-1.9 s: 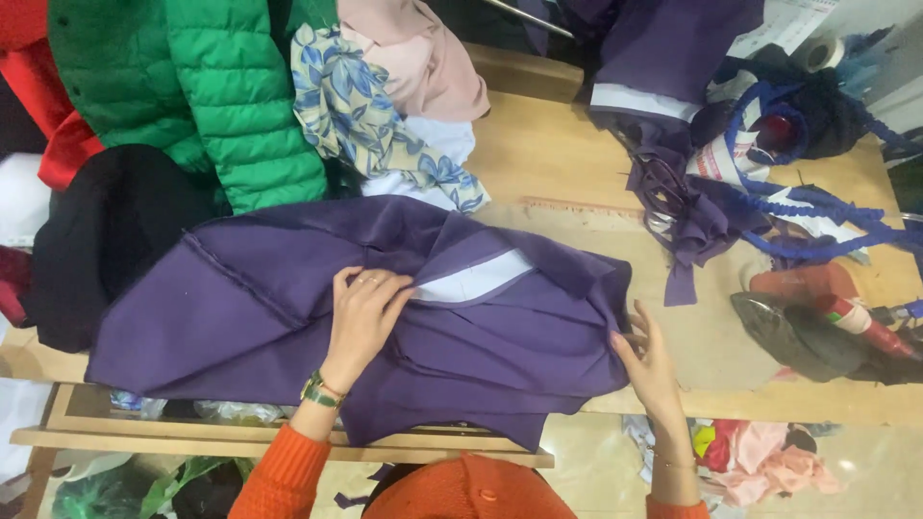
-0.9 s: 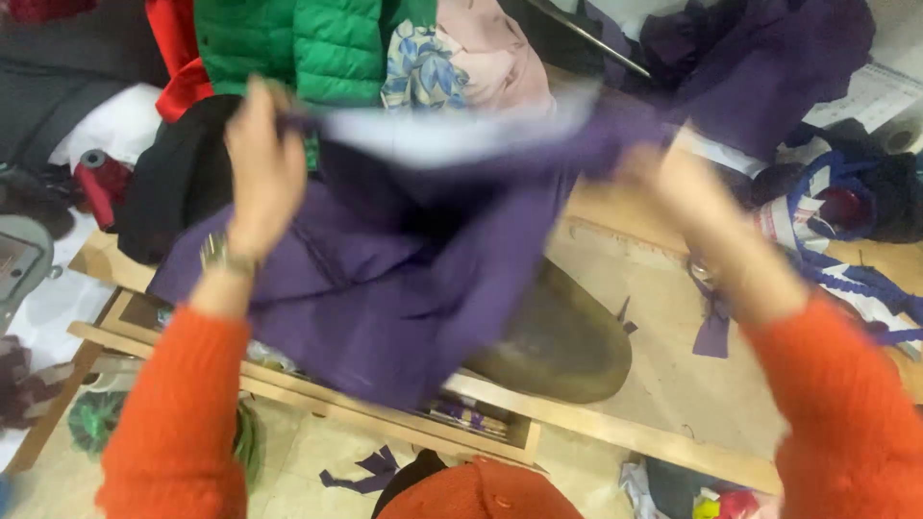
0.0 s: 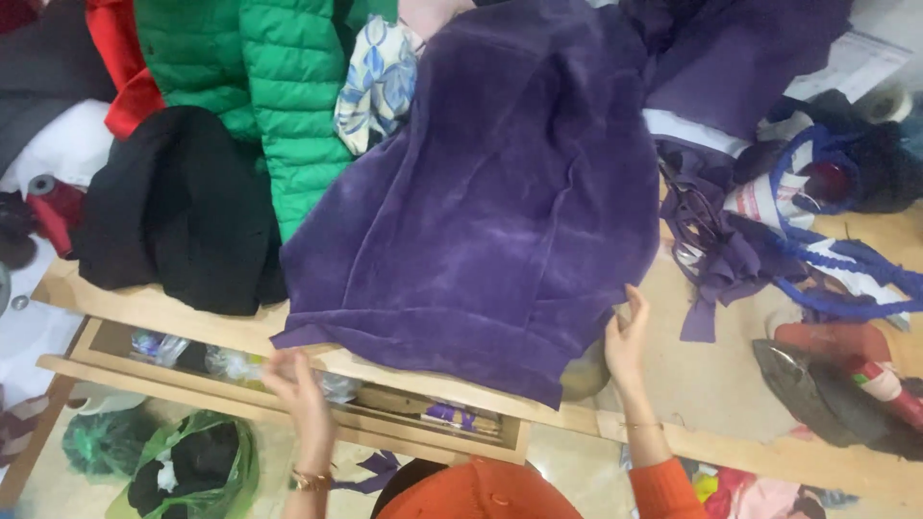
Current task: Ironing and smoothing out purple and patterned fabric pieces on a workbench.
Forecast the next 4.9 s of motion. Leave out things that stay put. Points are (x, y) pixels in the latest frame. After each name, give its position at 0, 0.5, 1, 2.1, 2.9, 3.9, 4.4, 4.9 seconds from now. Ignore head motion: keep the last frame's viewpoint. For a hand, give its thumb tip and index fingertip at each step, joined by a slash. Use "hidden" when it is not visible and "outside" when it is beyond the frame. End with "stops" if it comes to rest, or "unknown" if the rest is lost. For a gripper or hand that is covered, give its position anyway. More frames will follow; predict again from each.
purple velvet garment: (483, 223) (485, 209) (454, 188) (505, 274) (495, 262) (507, 260) stops
olive-brown pressing pad: (580, 375) (579, 373) (518, 354) hidden hidden hidden hidden hidden
left hand: (298, 357)/(285, 353) (382, 342)/(378, 367) (261, 290)/(251, 262) (370, 403)/(369, 389) (365, 315)/(373, 313) (456, 380)/(427, 329) (412, 362)/(370, 351) (416, 342)/(414, 341)
right hand: (616, 314)/(629, 289) (600, 348)/(619, 342) (608, 322)/(593, 322) (681, 405)/(688, 407) (655, 238)/(658, 238) (583, 325)/(580, 296) (531, 322)/(525, 296) (448, 358)/(432, 323)

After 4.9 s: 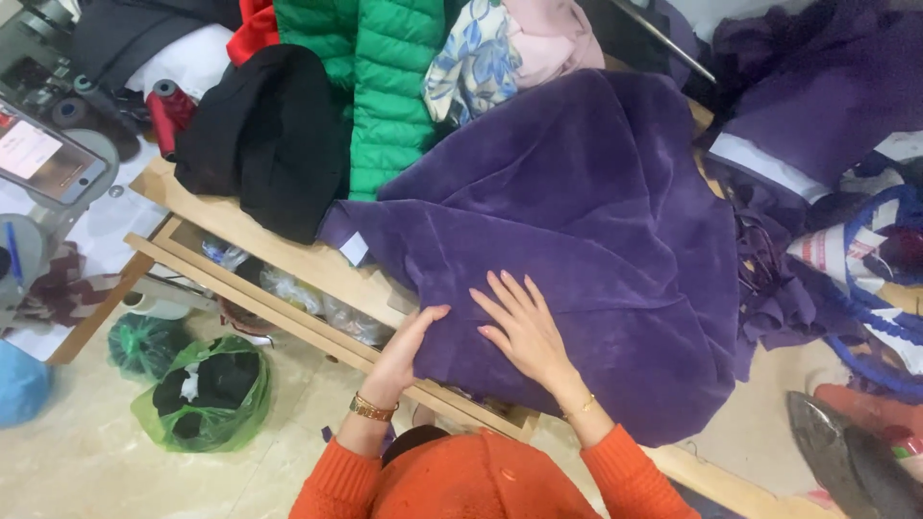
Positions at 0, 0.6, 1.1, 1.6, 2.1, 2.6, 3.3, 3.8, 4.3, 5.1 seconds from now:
purple velvet garment: (555, 252) (548, 249) (563, 234) stops
blue floral cloth: (473, 65) (473, 65) (473, 65) (473, 65) (473, 65) (473, 65) (473, 65) (515, 22) (467, 23) (562, 253)
left hand: (454, 302)/(451, 304) (443, 317)/(401, 290) (547, 294)/(546, 262) (583, 314)/(578, 271) (598, 319)/(593, 273) (530, 300)/(511, 261) (483, 329)/(479, 285) (409, 318)/(413, 284) (378, 234)/(308, 183) (484, 270)/(482, 264)
right hand: (478, 327)/(470, 291) (631, 326)/(638, 298) (621, 278)/(592, 254) (601, 309)/(596, 275) (644, 310)/(644, 280) (598, 306)/(591, 273) (495, 151)/(496, 135) outside outside (648, 303)/(656, 289)

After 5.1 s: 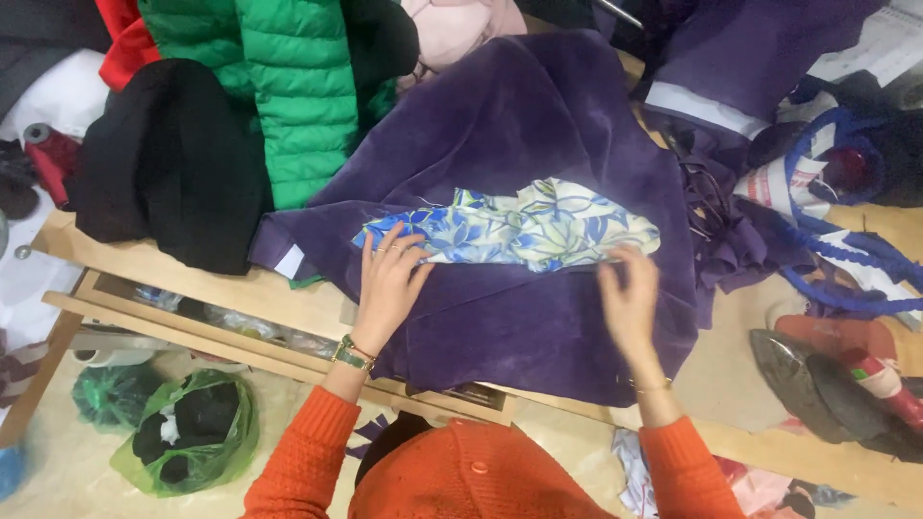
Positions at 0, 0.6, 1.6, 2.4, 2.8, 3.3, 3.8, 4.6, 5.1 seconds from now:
blue floral cloth: (512, 231) (498, 232) (502, 258) (510, 273) (494, 276) stops
steam iron with red handle and blue hose: (839, 396) (839, 396) (839, 396) (839, 396) (828, 385) (823, 376) (568, 301) (575, 280) (391, 305)
left hand: (432, 265)/(429, 259) (375, 246)/(379, 238) (376, 336)/(367, 334) (501, 301)/(486, 256) (575, 303)/(558, 249) (483, 311)/(464, 265) (418, 325)/(395, 286) (366, 333)/(350, 304) (335, 338)/(325, 319)
right hand: (603, 269)/(608, 253) (612, 242)/(607, 228) (677, 277)/(680, 281) (582, 298)/(589, 264) (832, 375)/(899, 337) (834, 366)/(852, 351) (580, 295)/(604, 266) (588, 274)/(615, 248) (405, 318)/(435, 278)

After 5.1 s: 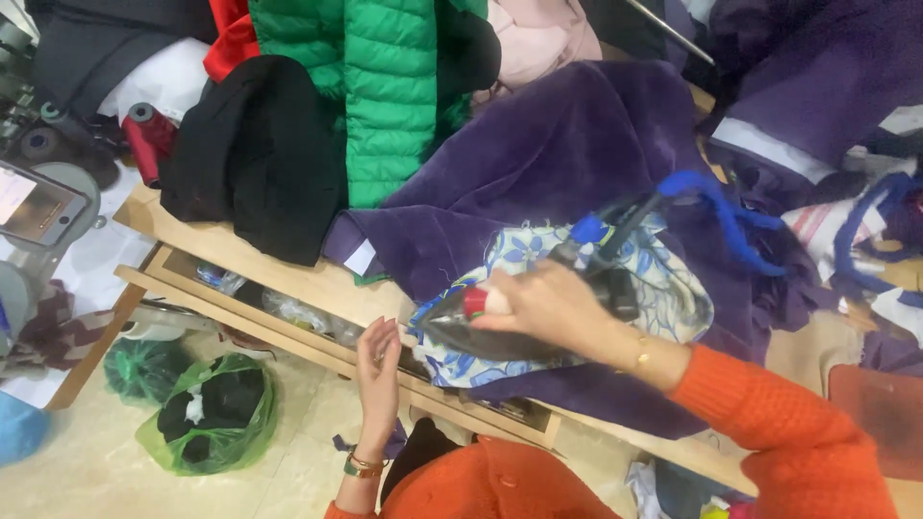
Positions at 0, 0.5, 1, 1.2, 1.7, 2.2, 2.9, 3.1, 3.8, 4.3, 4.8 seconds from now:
purple velvet garment: (555, 202) (555, 202) (555, 202) (555, 202) (555, 202) (555, 202) (555, 202) (555, 202) (554, 261) (511, 262) (506, 265)
blue floral cloth: (541, 296) (541, 296) (541, 296) (541, 296) (549, 298) (603, 214) (600, 169) stops
steam iron with red handle and blue hose: (512, 317) (640, 298) (554, 328) (618, 355) (866, 439) (897, 445) (878, 439) stops
left hand: (396, 340)/(385, 320) (380, 341)/(374, 326) (429, 340)/(427, 321) (472, 352)/(467, 330) (512, 371)/(520, 356) (611, 148)/(605, 156) (416, 348)/(398, 320) (414, 342)/(397, 316) (437, 280)/(440, 266) (333, 271)/(338, 270) (406, 286)/(412, 264)
right hand: (474, 328)/(504, 292) (619, 285)/(653, 275) (520, 341)/(552, 306) (588, 373)/(617, 335) (880, 445)/(887, 431) (895, 443)/outside (499, 319)/(494, 273) (471, 331)/(466, 288) (690, 374)/(731, 373) (628, 400)/(639, 371) (649, 307)/(648, 299)

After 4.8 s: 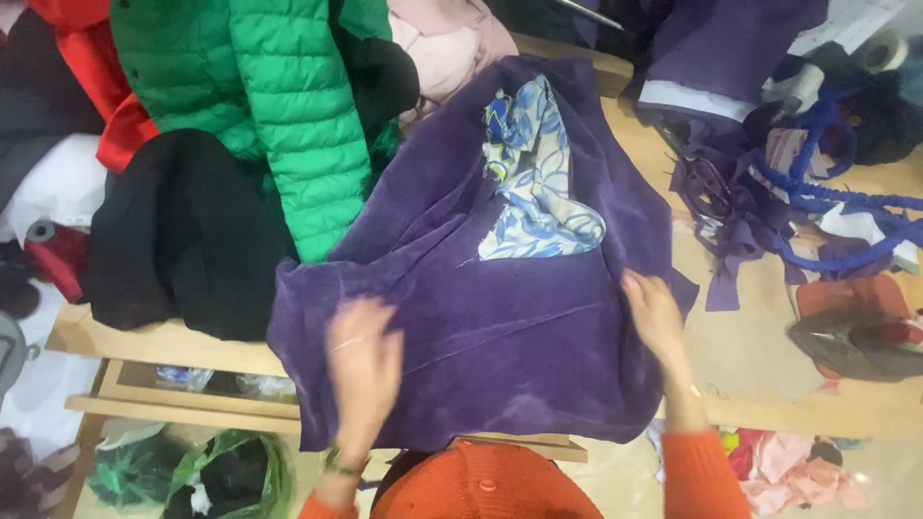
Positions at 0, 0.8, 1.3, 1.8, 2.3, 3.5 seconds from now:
purple velvet garment: (483, 274) (498, 269) (498, 271) (510, 285) stops
blue floral cloth: (537, 176) (537, 176) (537, 176) (537, 176) (553, 170) (568, 195)
left hand: (392, 335)/(392, 310) (477, 290)/(455, 254) (588, 384)/(597, 341) (517, 340)/(495, 294) (503, 330)/(479, 290) (327, 264)/(334, 240)
right hand: (629, 281)/(625, 271) (633, 241)/(632, 242) (629, 259)/(620, 247) (600, 292)/(591, 259) (603, 175)/(596, 174) unknown

